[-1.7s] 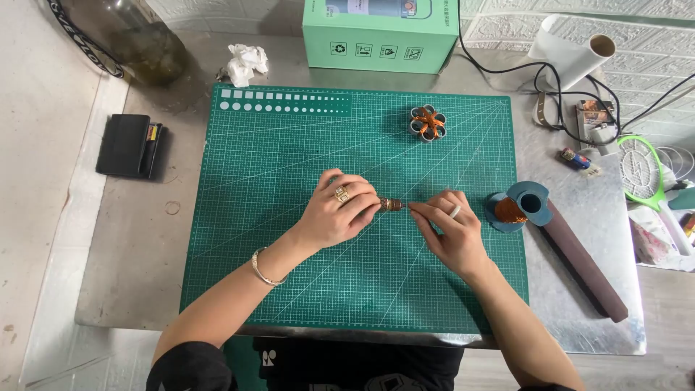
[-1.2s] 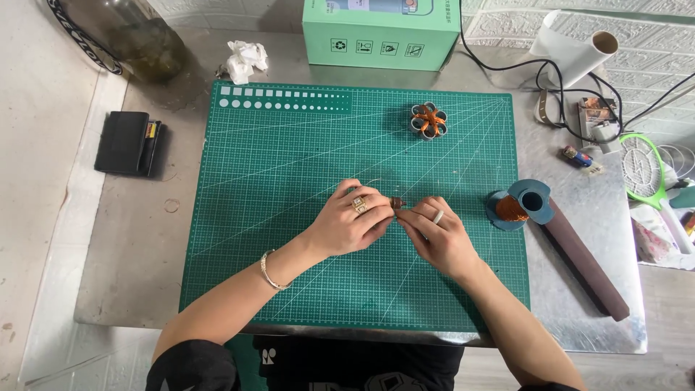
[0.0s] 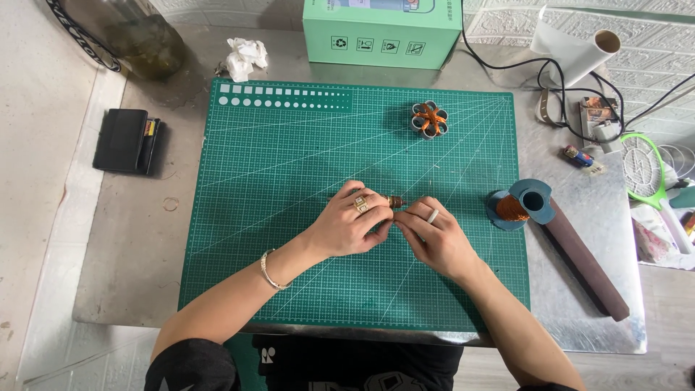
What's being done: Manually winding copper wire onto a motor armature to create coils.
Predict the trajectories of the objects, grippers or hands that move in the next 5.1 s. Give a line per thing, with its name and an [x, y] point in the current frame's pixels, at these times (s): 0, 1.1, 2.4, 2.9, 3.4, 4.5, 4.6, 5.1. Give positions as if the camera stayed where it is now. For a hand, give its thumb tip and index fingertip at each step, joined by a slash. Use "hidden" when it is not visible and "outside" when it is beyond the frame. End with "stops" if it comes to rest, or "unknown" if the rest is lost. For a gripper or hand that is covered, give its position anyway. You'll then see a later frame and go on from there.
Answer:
thin copper wire strand: [393, 217] [403, 205] [417, 188] [401, 208] [404, 203] [429, 171] [430, 170] [412, 208]
left hand: [390, 217]/[392, 218] [367, 201]/[364, 204] [354, 174]/[354, 177] [396, 209]/[395, 208] [379, 197]/[379, 196] [325, 146]/[326, 151] [319, 143]/[323, 148] [365, 183]/[366, 184]
right hand: [397, 221]/[392, 221] [412, 209]/[408, 210] [441, 190]/[434, 190] [404, 211]/[402, 211] [413, 206]/[409, 206] [468, 174]/[463, 175] [469, 174]/[464, 175] [426, 196]/[422, 182]

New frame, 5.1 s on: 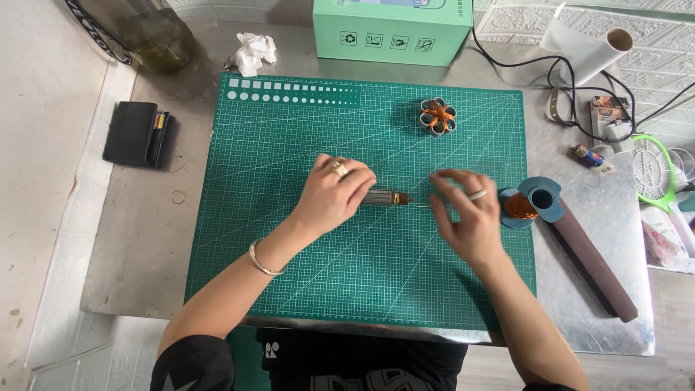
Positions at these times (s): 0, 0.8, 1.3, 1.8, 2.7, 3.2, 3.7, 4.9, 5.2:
thin copper wire strand: [420, 204] [399, 212] [399, 212] [399, 213] [397, 217] [398, 219] [397, 219] [409, 203] [410, 205]
left hand: [373, 179]/[374, 180] [391, 212]/[393, 214] [390, 211]/[390, 214] [391, 207]/[398, 206] [389, 219]/[390, 218] [391, 221]/[392, 221] [390, 220]/[391, 220] [387, 207]/[391, 195] [386, 208]/[390, 194]
right hand: [434, 193]/[431, 179] [407, 213]/[401, 218] [409, 216]/[405, 217] [406, 218]/[403, 220] [404, 222]/[399, 223] [404, 222]/[400, 223] [404, 221]/[399, 221] [412, 204]/[409, 205] [413, 207]/[412, 209]

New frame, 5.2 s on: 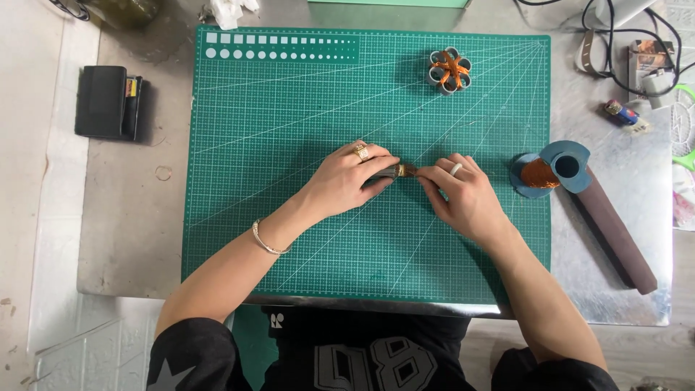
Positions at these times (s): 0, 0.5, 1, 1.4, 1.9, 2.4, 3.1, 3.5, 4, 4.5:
left hand: [390, 179]/[395, 163] [391, 179]/[398, 164] [391, 181]/[400, 165] [400, 179]/[401, 166] [408, 177]/[406, 165] stops
right hand: [420, 177]/[419, 179] [423, 176]/[426, 180] [422, 178]/[425, 181] [421, 178]/[424, 181] [421, 178]/[425, 181] [418, 176]/[420, 172] [416, 175]/[417, 162] [415, 184]/[415, 167] [412, 185]/[418, 176] [416, 181]/[418, 171]

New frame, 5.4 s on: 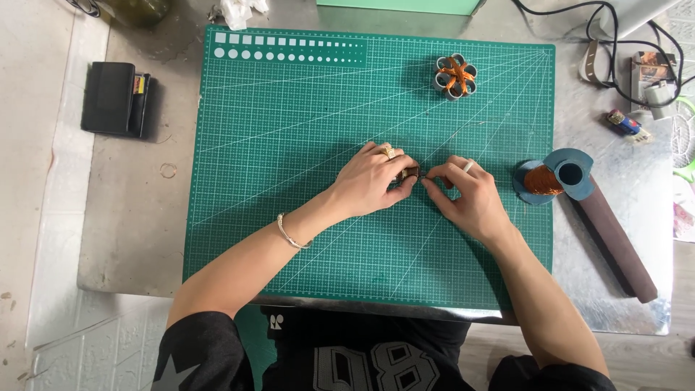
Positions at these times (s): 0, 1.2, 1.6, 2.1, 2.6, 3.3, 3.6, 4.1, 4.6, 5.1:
thin copper wire strand: [424, 177] [424, 177] [423, 176] [422, 175] [426, 175] [426, 177] [424, 176] [418, 171] [415, 164] [421, 162]
right hand: [424, 181]/[428, 179] [426, 181]/[431, 180] [426, 180]/[431, 179] [426, 180]/[431, 179] [430, 177]/[431, 176] [431, 182]/[431, 180] [429, 181]/[429, 178] [423, 172]/[421, 171] [420, 166]/[420, 164] [421, 165]/[422, 163]

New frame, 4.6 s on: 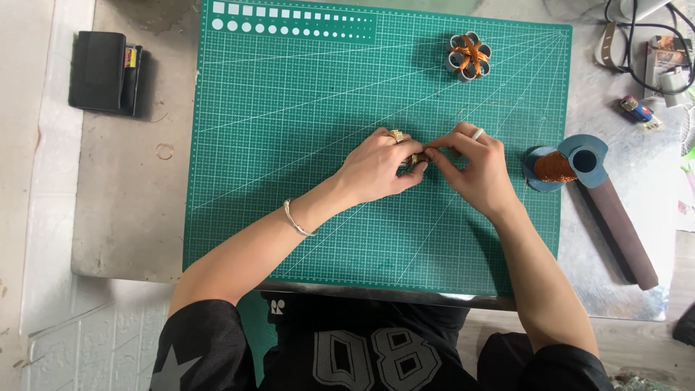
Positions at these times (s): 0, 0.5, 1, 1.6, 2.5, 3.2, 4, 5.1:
metal motor armature: [408, 162] [409, 162] [400, 152] [400, 141] [405, 160] [405, 163] [406, 159] [400, 152]
left hand: [425, 169]/[423, 157] [425, 169]/[428, 157] [423, 158]/[426, 144] [421, 142]/[422, 132] [424, 167]/[428, 152] [426, 171]/[429, 154] [427, 170]/[432, 153] [423, 155]/[432, 148]
right hand: [431, 150]/[432, 148] [433, 150]/[434, 147] [435, 154]/[433, 155] [435, 157]/[430, 160] [436, 157]/[432, 164] [436, 153]/[433, 155] [437, 150]/[430, 151] [431, 154]/[432, 165]

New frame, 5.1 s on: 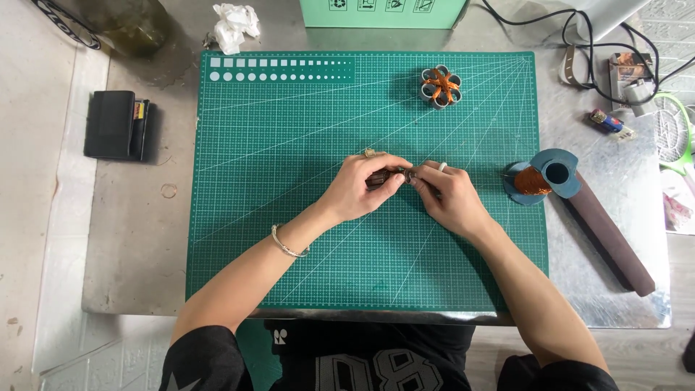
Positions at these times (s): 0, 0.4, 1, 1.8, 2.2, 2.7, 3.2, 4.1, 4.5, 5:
metal motor armature: [381, 176] [379, 175] [377, 172] [378, 175] [378, 176] [376, 163] [374, 162] [390, 167] [396, 185] [394, 194]
left hand: [403, 178]/[411, 170] [395, 177]/[411, 170] [394, 176]/[409, 171] [394, 184]/[409, 169] [395, 183]/[408, 170] [393, 167]/[406, 156] [393, 164]/[401, 147] [397, 169]/[406, 153] [404, 188]/[410, 178] [410, 204]/[409, 188]
right hand: [412, 176]/[414, 186] [410, 178]/[412, 188] [407, 178]/[402, 183] [409, 179]/[402, 180] [409, 180]/[401, 179] [411, 174]/[404, 171] [410, 176]/[404, 171] [418, 177]/[413, 178] stops

